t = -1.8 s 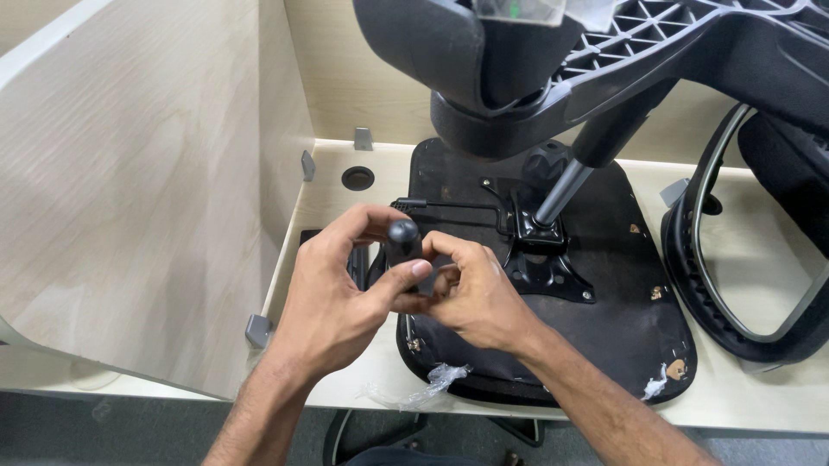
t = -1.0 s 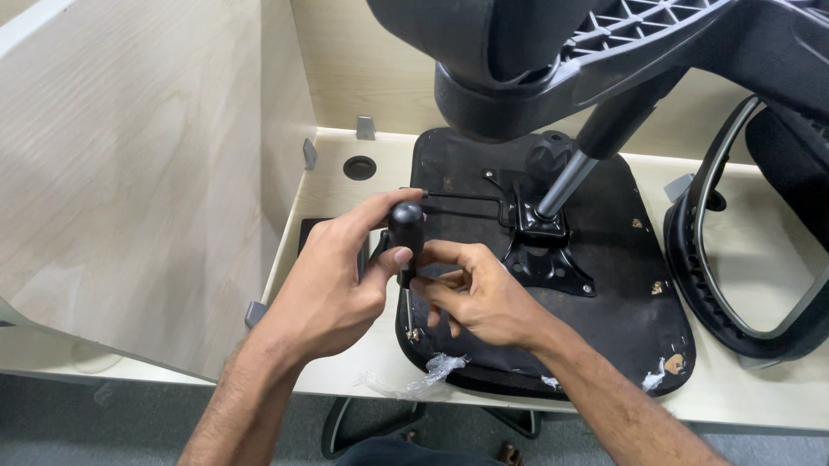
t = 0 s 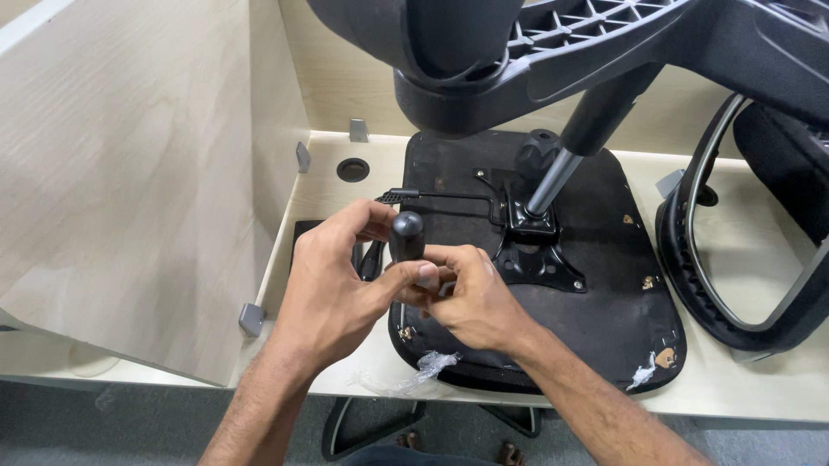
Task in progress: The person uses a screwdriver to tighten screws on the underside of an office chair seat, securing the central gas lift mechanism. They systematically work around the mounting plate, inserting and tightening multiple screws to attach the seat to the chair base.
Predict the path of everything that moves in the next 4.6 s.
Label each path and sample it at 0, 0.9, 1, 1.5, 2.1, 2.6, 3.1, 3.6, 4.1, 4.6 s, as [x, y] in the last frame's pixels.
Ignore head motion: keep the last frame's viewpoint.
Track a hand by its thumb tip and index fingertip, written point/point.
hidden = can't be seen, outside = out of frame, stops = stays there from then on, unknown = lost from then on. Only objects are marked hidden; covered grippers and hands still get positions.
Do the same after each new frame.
large black-handled screwdriver: [408, 254] [402, 250] [403, 248] [403, 252] [393, 256] [390, 266] [389, 260] [410, 252] [493, 257] [514, 263]
left hand: [432, 271]/[402, 235] [412, 255]/[400, 217] [414, 254]/[402, 213] [406, 260]/[410, 223] [391, 262]/[402, 221] [423, 284]/[394, 254] [410, 271]/[401, 239] [427, 292]/[401, 231] [399, 295]/[392, 278] [325, 278]/[331, 271]
right hand: [404, 294]/[397, 288] [420, 281]/[392, 267] [430, 279]/[396, 268] [410, 284]/[403, 269] [397, 286]/[380, 251] [408, 302]/[386, 271] [397, 293]/[395, 253] [405, 283]/[407, 263] [481, 263]/[481, 257] [508, 271]/[506, 264]

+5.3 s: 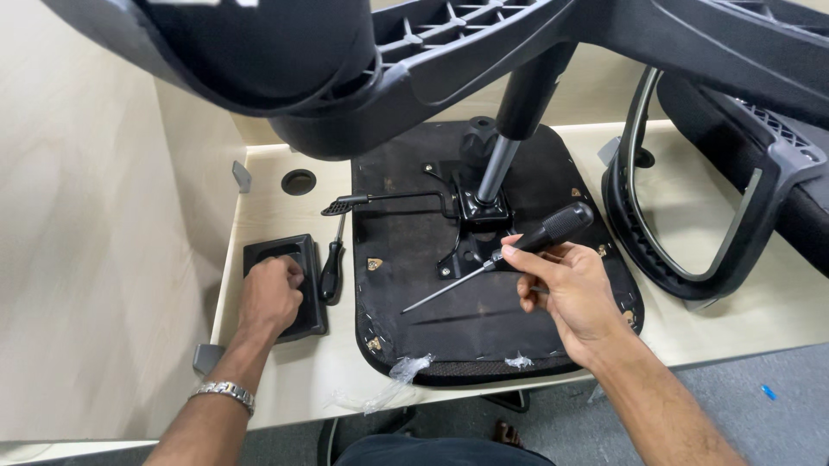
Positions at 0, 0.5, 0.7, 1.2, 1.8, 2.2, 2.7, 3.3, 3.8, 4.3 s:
large black-handled screwdriver: [508, 252] [575, 264] [612, 266] [650, 284] [642, 302] [635, 294] [634, 291] [657, 301] [652, 310] [654, 319]
office chair seat with gas lift and base: [487, 238] [487, 238] [487, 238] [487, 238] [493, 239] [500, 237] [500, 237] [504, 240] [493, 245] [493, 245]
small metal screw: hidden hidden [455, 274] [578, 281] [598, 309] [593, 300] [594, 296] [627, 321] [622, 331] [620, 333]
left hand: [294, 281]/[298, 273] [384, 271]/[382, 277] [464, 277]/[460, 285] [577, 262]/[562, 270] [516, 134]/[495, 132] [527, 131]/[496, 101] [539, 119]/[506, 116] [528, 167]/[497, 164] [546, 318]/[537, 289] [550, 315]/[539, 292]
right hand: [509, 254]/[506, 252] [581, 241]/[575, 245] [586, 250]/[583, 257] [599, 290]/[593, 287] [604, 314]/[607, 313] [598, 304]/[601, 304] [598, 300]/[602, 299] [632, 322]/[630, 321] [632, 334]/[626, 330] [630, 335]/[643, 338]

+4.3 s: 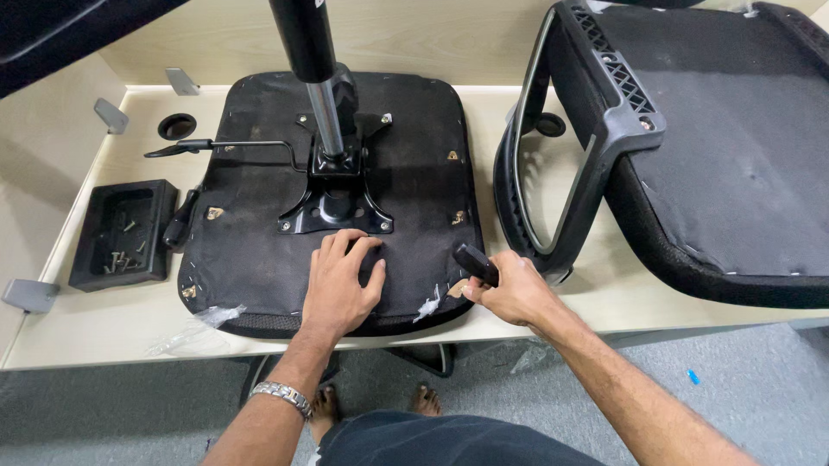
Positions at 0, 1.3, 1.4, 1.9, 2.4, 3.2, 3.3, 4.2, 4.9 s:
large black-handled screwdriver: [494, 277] [481, 228] [477, 225] [500, 200] [500, 197] [510, 201] [512, 200] [512, 198] [515, 208]
left hand: [382, 266]/[378, 244] [384, 264]/[379, 244] [384, 264]/[379, 243] [384, 262]/[379, 243] [384, 263]/[380, 244] [472, 302]/[471, 288] [473, 299]/[472, 287] [466, 300]/[462, 287] [472, 294]/[463, 285]
right hand: [469, 291]/[482, 295] [464, 231]/[474, 209] [457, 231]/[471, 205] [481, 198]/[496, 180] [482, 193]/[499, 177] [492, 197]/[509, 179] [493, 195]/[509, 180] [493, 196]/[510, 179] [487, 208]/[521, 180]

